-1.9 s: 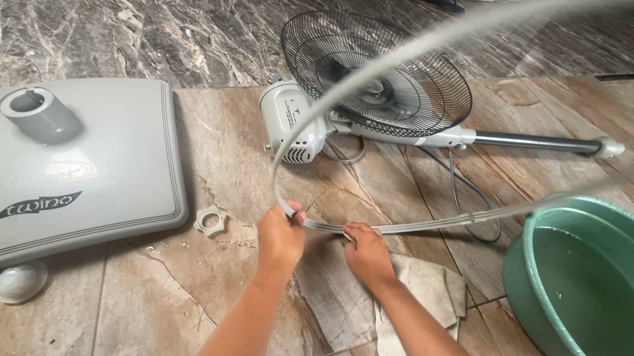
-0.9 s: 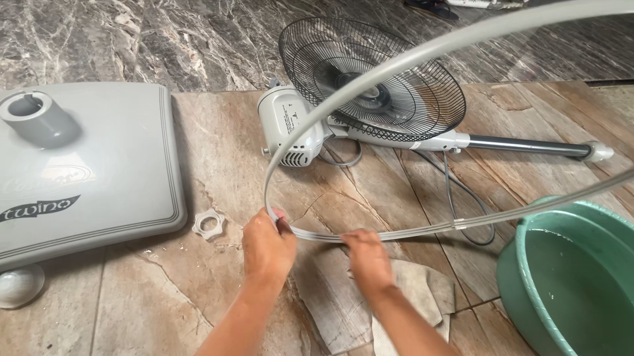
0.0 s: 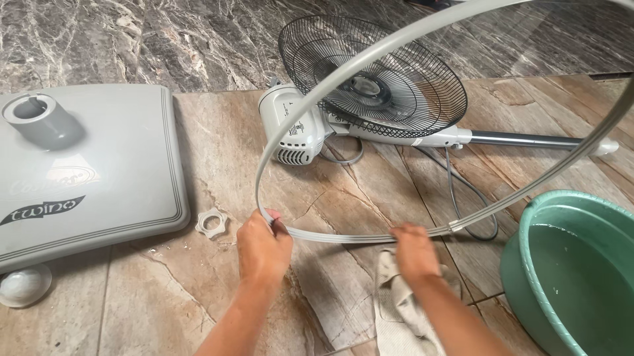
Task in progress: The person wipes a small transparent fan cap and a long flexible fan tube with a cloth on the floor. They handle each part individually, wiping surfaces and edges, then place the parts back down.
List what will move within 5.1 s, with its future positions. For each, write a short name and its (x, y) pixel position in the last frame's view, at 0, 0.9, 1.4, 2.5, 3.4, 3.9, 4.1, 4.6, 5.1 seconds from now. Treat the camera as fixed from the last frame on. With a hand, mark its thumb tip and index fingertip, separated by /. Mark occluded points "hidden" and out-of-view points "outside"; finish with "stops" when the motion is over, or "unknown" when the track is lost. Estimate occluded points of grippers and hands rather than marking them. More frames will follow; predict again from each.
grey flexible fan guard ring: (342, 238) (335, 239) (331, 246) (348, 256) (347, 248) (347, 247) (356, 241) stops
beige cleaning cloth: (400, 307) (407, 315) (425, 295) (400, 321) (428, 297) (426, 300) (406, 320) stops
left hand: (278, 225)/(275, 220) (271, 221)/(266, 215) (301, 223)/(279, 188) (297, 239)/(298, 230) (304, 239)/(304, 234) (304, 242)/(306, 235) (305, 232)/(307, 227) (316, 236)/(317, 227) (316, 228)/(316, 223)
right hand: (406, 246)/(392, 230) (394, 251)/(383, 237) (366, 255)/(356, 243) (391, 264)/(382, 252) (377, 259)/(375, 250) (381, 251)/(377, 249) (402, 244)/(398, 241) (384, 247)/(384, 240) (397, 246)/(392, 239)

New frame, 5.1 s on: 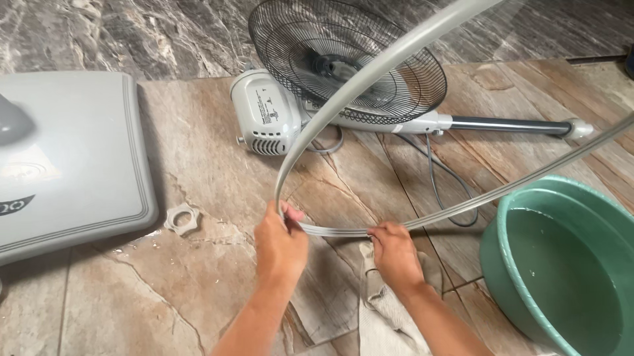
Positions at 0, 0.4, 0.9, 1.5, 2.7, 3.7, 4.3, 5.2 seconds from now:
grey flexible fan guard ring: (339, 232) (344, 237) (341, 231) (343, 228) (337, 227) (335, 231) (339, 232) (323, 239)
beige cleaning cloth: (386, 309) (385, 305) (384, 291) (385, 281) (370, 277) (363, 282) (362, 279) (343, 290)
left hand: (295, 223)/(295, 217) (296, 228)/(296, 220) (281, 221)/(280, 214) (279, 219)/(279, 213) (281, 227)/(278, 220) (283, 227)/(285, 227) (289, 236)/(288, 229) (284, 242)/(281, 233)
right hand: (379, 238)/(375, 232) (384, 241)/(381, 231) (407, 234)/(392, 230) (429, 231)/(418, 235) (384, 220)/(381, 219) (375, 224)/(372, 221) (389, 224)/(385, 217) (338, 232)/(329, 229)

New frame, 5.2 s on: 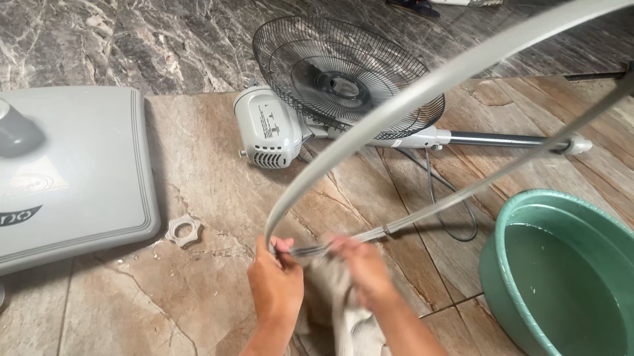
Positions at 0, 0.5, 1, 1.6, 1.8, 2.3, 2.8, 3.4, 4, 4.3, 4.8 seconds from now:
grey flexible fan guard ring: (322, 249) (337, 241) (322, 248) (339, 232) (349, 229) (336, 254) (322, 244) (313, 246) (321, 246) (325, 250) (336, 241)
beige cleaning cloth: (342, 302) (353, 287) (340, 296) (322, 305) (320, 307) (354, 315) (333, 289) (326, 294) (341, 297) (356, 299) (363, 299)
left hand: (283, 252)/(281, 244) (283, 253)/(282, 247) (286, 254)/(284, 246) (280, 226)/(274, 211) (295, 219)/(274, 205) (280, 238)/(282, 231) (263, 235)/(265, 219) (263, 236)/(265, 223) (259, 234)/(260, 227) (262, 236)/(262, 227) (274, 235)/(275, 226)
right hand: (337, 243)/(329, 240) (375, 240)/(371, 231) (343, 243)/(341, 239) (315, 253)/(322, 230) (314, 245)/(316, 231) (291, 261)/(290, 247) (355, 251)/(349, 241) (343, 245)/(332, 238) (374, 252)/(362, 239) (372, 250)/(361, 234) (378, 243)/(363, 233)

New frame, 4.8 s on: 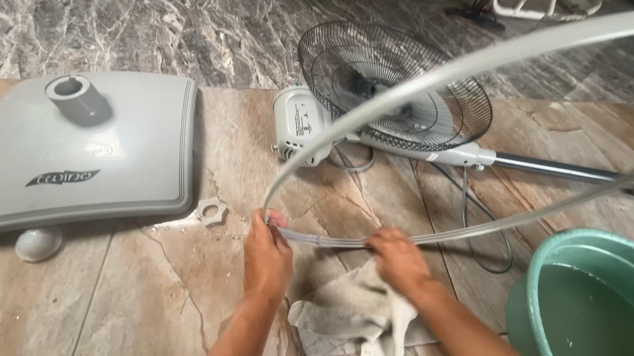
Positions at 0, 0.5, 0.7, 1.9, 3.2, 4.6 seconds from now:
grey flexible fan guard ring: (337, 242) (321, 244) (312, 240) (332, 237) (326, 235) (347, 239)
beige cleaning cloth: (359, 307) (350, 313) (344, 314) (371, 303) stops
left hand: (273, 226)/(276, 217) (278, 225)/(280, 214) (281, 228)/(281, 215) (276, 219)/(276, 206) (268, 211)/(267, 199) (307, 232)/(303, 227)
right hand: (383, 253)/(369, 241) (343, 245)/(332, 241) (335, 245)/(324, 241) (379, 237)/(368, 228) (381, 251)/(368, 242) (376, 243)/(376, 234)

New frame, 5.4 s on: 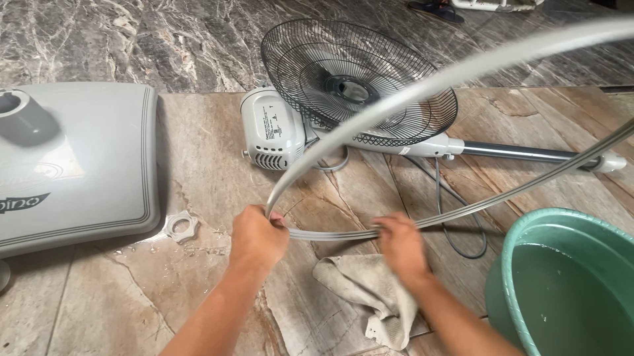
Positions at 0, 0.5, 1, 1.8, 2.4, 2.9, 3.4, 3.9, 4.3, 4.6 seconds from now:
grey flexible fan guard ring: (332, 235) (330, 245) (328, 246) (311, 244) (313, 246) (320, 239) (317, 246) (328, 246) (306, 240) (330, 246)
beige cleaning cloth: (374, 292) (374, 292) (375, 293) (358, 289) (365, 291) (370, 285) (394, 279) (369, 286) (353, 298) (387, 305)
left hand: (278, 221)/(278, 221) (266, 233)/(263, 232) (264, 236)/(261, 235) (258, 231)/(258, 231) (257, 239)/(256, 239) (279, 213)/(264, 196) (289, 232)/(285, 216) (272, 233)/(267, 218) (271, 232)/(268, 215) (264, 224)/(261, 213)
right hand: (382, 231)/(373, 223) (394, 242)/(383, 233) (388, 242)/(380, 232) (359, 250)/(351, 240) (374, 248)/(355, 234) (360, 244)/(353, 235) (343, 256)/(337, 245) (380, 252)/(368, 242) (331, 248)/(322, 237) (384, 249)/(380, 242)

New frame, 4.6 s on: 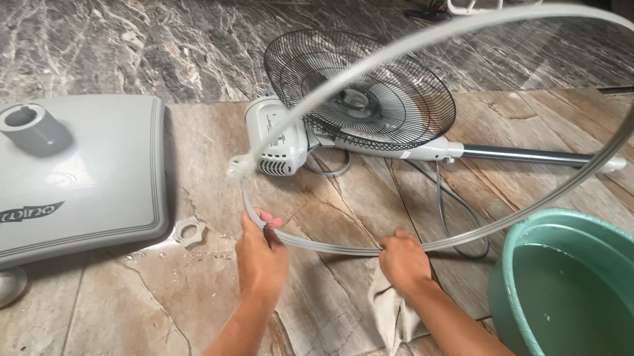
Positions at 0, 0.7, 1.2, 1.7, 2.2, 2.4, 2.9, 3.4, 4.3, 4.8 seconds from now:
grey flexible fan guard ring: (332, 249) (330, 244) (321, 241) (316, 241) (315, 243) (314, 241) (323, 241) (318, 240) stops
beige cleaning cloth: (390, 307) (399, 310) (389, 313) (387, 313) (386, 311) (389, 312) (402, 301) (393, 306) stops
left hand: (267, 228)/(264, 218) (259, 229)/(254, 218) (260, 227)/(257, 216) (260, 231)/(255, 219) (258, 233)/(255, 224) (256, 231)/(252, 221) stops
right hand: (385, 251)/(381, 244) (398, 256)/(389, 237) (370, 255)/(361, 246) (365, 257)/(350, 243) (354, 246)/(348, 239) (368, 248)/(359, 241) (384, 232)/(383, 225) (365, 240)/(363, 232) (369, 238)/(362, 230) (355, 240)/(352, 230)

